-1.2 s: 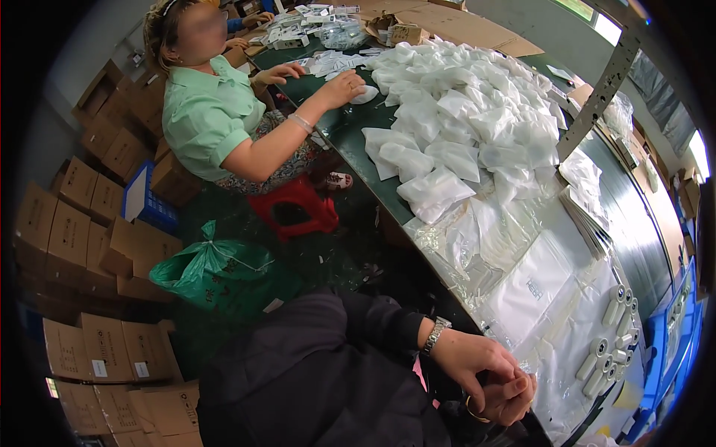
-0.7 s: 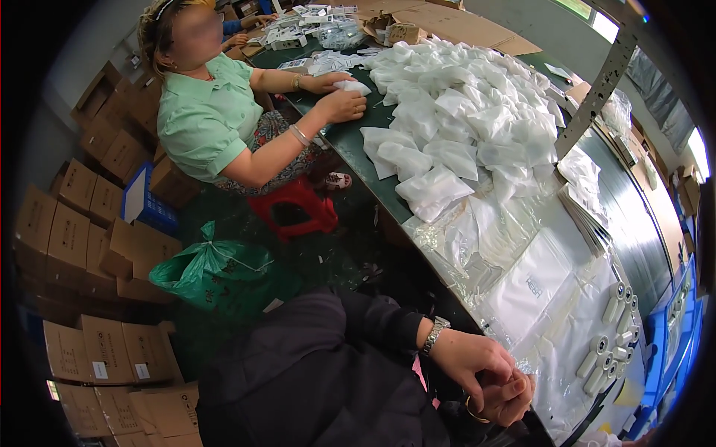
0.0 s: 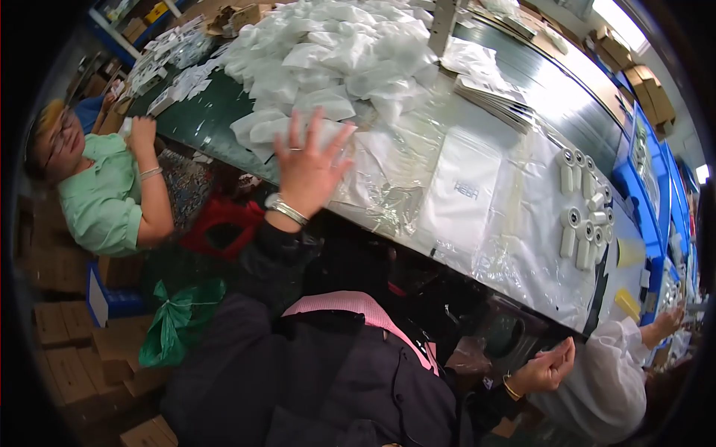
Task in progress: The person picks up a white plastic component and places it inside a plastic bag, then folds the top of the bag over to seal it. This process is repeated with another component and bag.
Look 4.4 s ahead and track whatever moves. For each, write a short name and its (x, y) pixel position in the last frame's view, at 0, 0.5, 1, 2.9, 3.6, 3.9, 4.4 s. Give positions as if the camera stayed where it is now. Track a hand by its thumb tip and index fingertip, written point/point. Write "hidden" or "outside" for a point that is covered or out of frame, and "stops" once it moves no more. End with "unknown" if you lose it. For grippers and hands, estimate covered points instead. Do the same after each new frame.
white handheld mini fan: (569, 231) (569, 231) (569, 231) (465, 241) (454, 250) (453, 234) (466, 212)
filled white plastic pouch: (315, 140) (270, 125) (273, 131) stops
left hand: (344, 162)/(352, 130) (293, 131)/(297, 107) (406, 206)/(405, 202) (437, 230)/(437, 222) (444, 218)/(446, 214) (446, 225)/(448, 220) (448, 237)/(457, 219)
right hand: (569, 341)/(565, 338) (555, 316)/(562, 303) (545, 326)/(546, 320) (448, 263)/(482, 244) (440, 270)/(467, 247) (442, 254)/(463, 235) (460, 245)/(485, 228)

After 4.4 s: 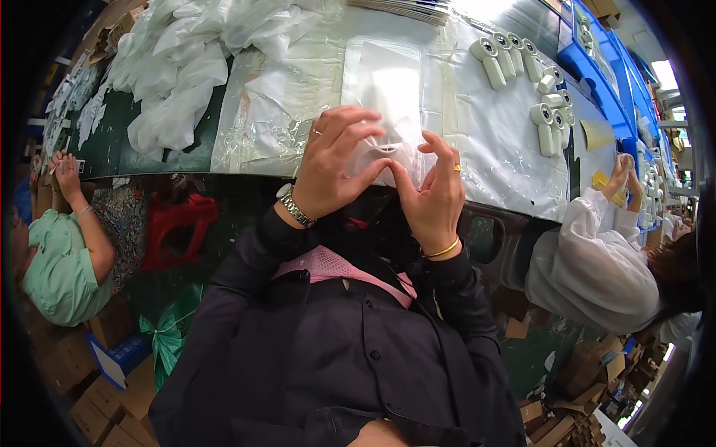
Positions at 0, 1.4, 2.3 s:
white handheld mini fan: (389, 121) (367, 106) (362, 100)
frosted plastic bag with logo: (388, 110) (377, 119) (375, 114)
left hand: (381, 155)/(383, 131) (335, 168)/(337, 170) (318, 168)/(318, 179)
right hand: (400, 160)/(422, 133) (390, 183)/(393, 177) (334, 188)/(341, 182)

